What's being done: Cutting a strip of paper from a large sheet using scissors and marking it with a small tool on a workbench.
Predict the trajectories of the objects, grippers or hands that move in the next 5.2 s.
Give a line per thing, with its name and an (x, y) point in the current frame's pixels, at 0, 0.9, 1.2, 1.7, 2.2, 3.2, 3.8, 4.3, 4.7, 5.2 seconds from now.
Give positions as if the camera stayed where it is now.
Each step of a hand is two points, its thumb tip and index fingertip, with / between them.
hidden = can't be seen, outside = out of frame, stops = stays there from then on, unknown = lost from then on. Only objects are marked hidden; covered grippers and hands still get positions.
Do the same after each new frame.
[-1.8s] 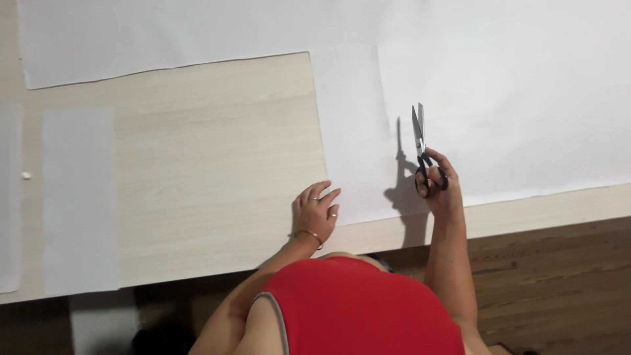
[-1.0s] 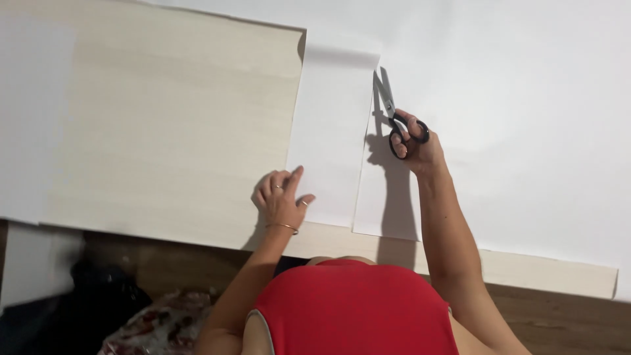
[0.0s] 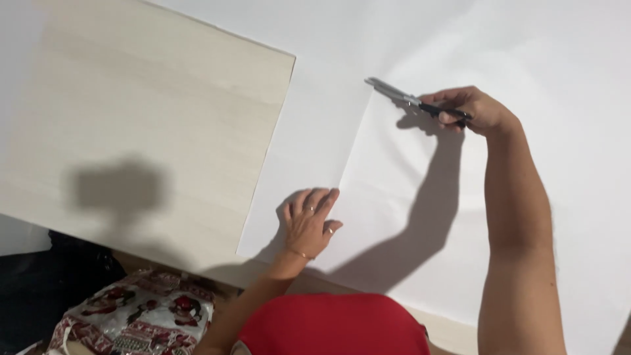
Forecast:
black-handled scissors: (421, 105) (419, 100) (414, 100) (404, 96) (388, 92) (370, 85) (357, 80) (352, 75) (383, 74) (397, 180)
white paper strip: (308, 168) (308, 168) (308, 168) (308, 168) (308, 168) (308, 168) (308, 168) (308, 168) (307, 175) (270, 182)
left hand: (340, 226)/(337, 193) (338, 219)/(338, 195) (338, 218)/(338, 196) (337, 220)/(337, 198) (337, 221)/(337, 200) (337, 223)/(336, 201) (336, 223)/(335, 202) (336, 220)/(336, 200) (327, 228)/(329, 211) (238, 206)/(216, 186)
right hand: (439, 121)/(427, 105) (440, 116)/(412, 102) (448, 114)/(412, 103) (423, 112)/(403, 99) (407, 109)/(388, 97) (387, 103)/(367, 85) (378, 95)/(358, 81) (374, 90)/(352, 76) (402, 99)/(386, 75) (385, 211)/(398, 185)

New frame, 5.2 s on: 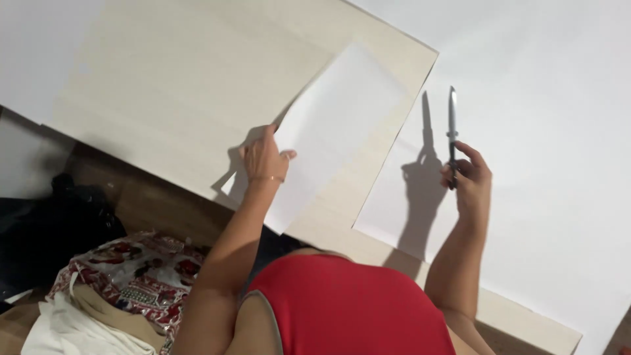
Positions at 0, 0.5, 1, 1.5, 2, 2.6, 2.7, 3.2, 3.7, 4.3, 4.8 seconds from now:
black-handled scissors: (453, 140) (363, 111) (342, 85) stops
white paper strip: (315, 138) (166, 41) outside outside outside outside outside outside hidden hidden hidden
white paper strip: (39, 44) (39, 44) (39, 44) (39, 44) (39, 44) (91, 75) (144, 85) (394, 199) (463, 157) (461, 164) (448, 164)
left hand: (292, 151)/(273, 129) (73, 49)/(77, 46) outside outside outside outside outside (178, 75)/(182, 74) (374, 204)/(379, 181) (391, 209)/(400, 187) (375, 220)/(388, 195)
right hand: (440, 166)/(455, 144) (352, 135)/(359, 117) (167, 57)/(166, 41) (58, 40)/(53, 14) outside (147, 46)/(147, 43) (203, 85)/(204, 79) (454, 211)/(460, 209) (524, 136)/(555, 125) (449, 223)/(483, 216) (453, 224)/(455, 224)

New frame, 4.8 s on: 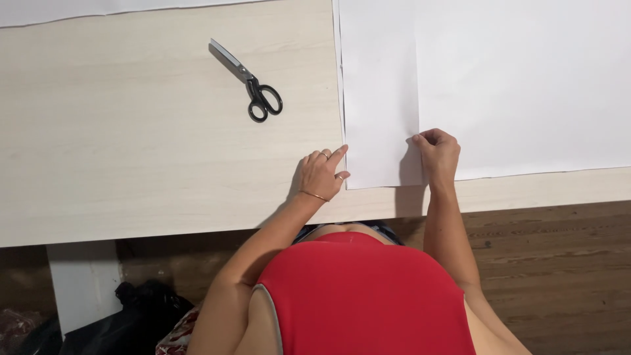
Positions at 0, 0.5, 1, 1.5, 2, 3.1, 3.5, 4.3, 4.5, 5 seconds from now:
white paper strip: (382, 91) (380, 94) (380, 107) (381, 121) (382, 120) (374, 110) stops
small white chalk piece: hidden hidden hidden hidden hidden hidden hidden hidden (418, 210) (425, 154)
left hand: (349, 176)/(346, 148) (348, 175)/(343, 146) (347, 171)/(344, 143) (345, 171)/(343, 145) (350, 171)/(344, 144) (349, 173)/(343, 145) (349, 173)/(341, 141) (403, 219)/(416, 196) (423, 214)/(433, 185) (420, 178)/(428, 138)
right hand: (416, 139)/(420, 138) (414, 136)/(419, 140) (413, 139)/(420, 139) (409, 143)/(419, 144) (409, 142)/(421, 143) (414, 144)/(417, 128) (442, 142)/(448, 128) (410, 218)/(409, 214) (424, 210)/(426, 206) (432, 161)/(431, 157)

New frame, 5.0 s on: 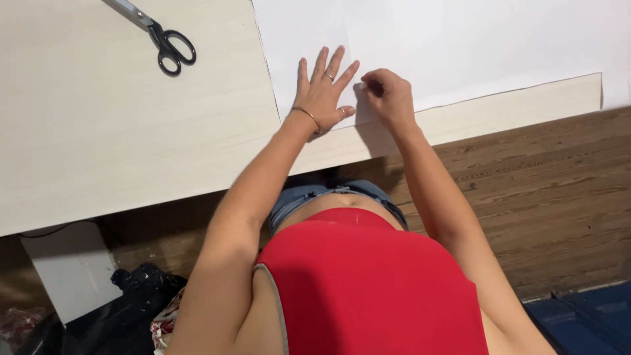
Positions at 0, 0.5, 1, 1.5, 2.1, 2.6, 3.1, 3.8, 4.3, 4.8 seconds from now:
small white chalk piece: (363, 84) (362, 95) (363, 85) (365, 123) (358, 80) (353, 44) (362, 78) (350, 14) (349, 50) (348, 17)
left hand: (355, 110)/(357, 62) (352, 108)/(355, 57) (355, 109)/(356, 56) (360, 111)/(357, 55) (359, 85)/(352, 25) (353, 85)/(350, 23) (358, 87)/(352, 23) (349, 56)/outside (348, 55)/outside (345, 22)/outside
right hand: (367, 88)/(365, 83) (366, 93)/(366, 95) (368, 89)/(366, 87) (374, 121)/(369, 121) (365, 82)/(362, 78) (362, 46)/(354, 43) (373, 79)/(368, 74) (353, 14)/(352, 13) (354, 48)/(355, 49) (358, 20)/(354, 15)

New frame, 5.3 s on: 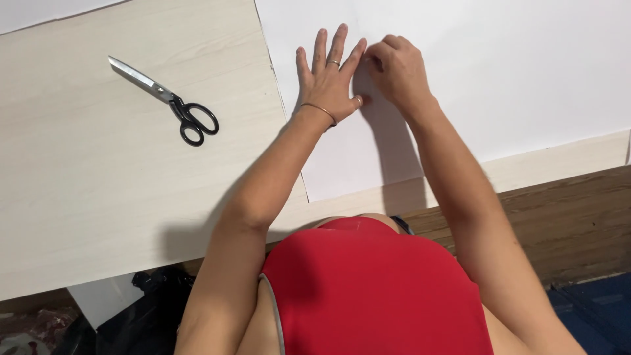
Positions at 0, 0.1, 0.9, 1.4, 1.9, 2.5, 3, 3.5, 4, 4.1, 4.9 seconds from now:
small white chalk piece: (367, 55) (368, 67) (396, 93) (365, 60) (363, 44) (365, 40) outside (358, 39) outside outside outside
left hand: (361, 100)/(363, 41) (356, 100)/(363, 40) (370, 99)/(360, 34) (363, 88)/(359, 26) (359, 89)/(356, 22) (359, 45)/outside (349, 45)/outside (352, 43)/outside (345, 46)/outside (346, 49)/outside (349, 56)/outside
right hand: (378, 58)/(371, 61) (380, 66)/(373, 70) (401, 96)/(399, 89) (376, 60)/(367, 57) (374, 44)/(367, 45) (377, 43)/(370, 38) outside (365, 38)/(363, 35) outside outside outside

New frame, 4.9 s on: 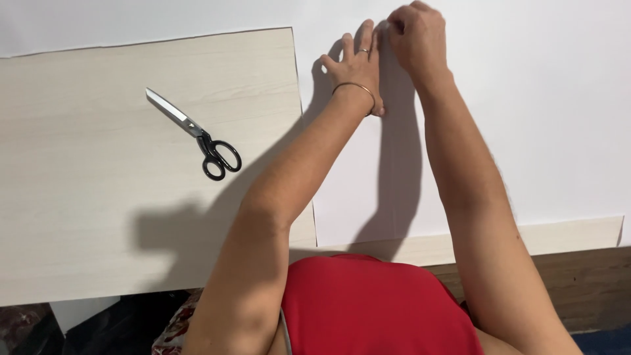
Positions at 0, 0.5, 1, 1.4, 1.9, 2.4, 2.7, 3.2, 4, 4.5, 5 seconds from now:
small white chalk piece: (386, 25) (389, 57) (386, 10) (369, 21) (387, 22) (338, 24) (368, 21) (310, 30) (288, 29) (393, 122) (277, 239)
left hand: (379, 119)/(375, 34) (377, 118)/(377, 31) (378, 119)/(371, 45) (365, 74)/(363, 46) (366, 78)/(366, 43) (361, 89)/(354, 77) (364, 85)/(357, 59) (362, 91)/(356, 62) (348, 86)/(347, 47) (357, 93)/(360, 61) (205, 184)/(206, 178)
right hand: (401, 24)/(393, 24) (397, 53)/(390, 54) (394, 13)/(390, 10) (377, 19)/(374, 15) (392, 22)/(388, 20) (344, 21)/(341, 20) (372, 19)/(370, 17) (316, 28)/(314, 25) (298, 25)/(294, 24) (395, 121)/(394, 118) (275, 238)/(268, 221)

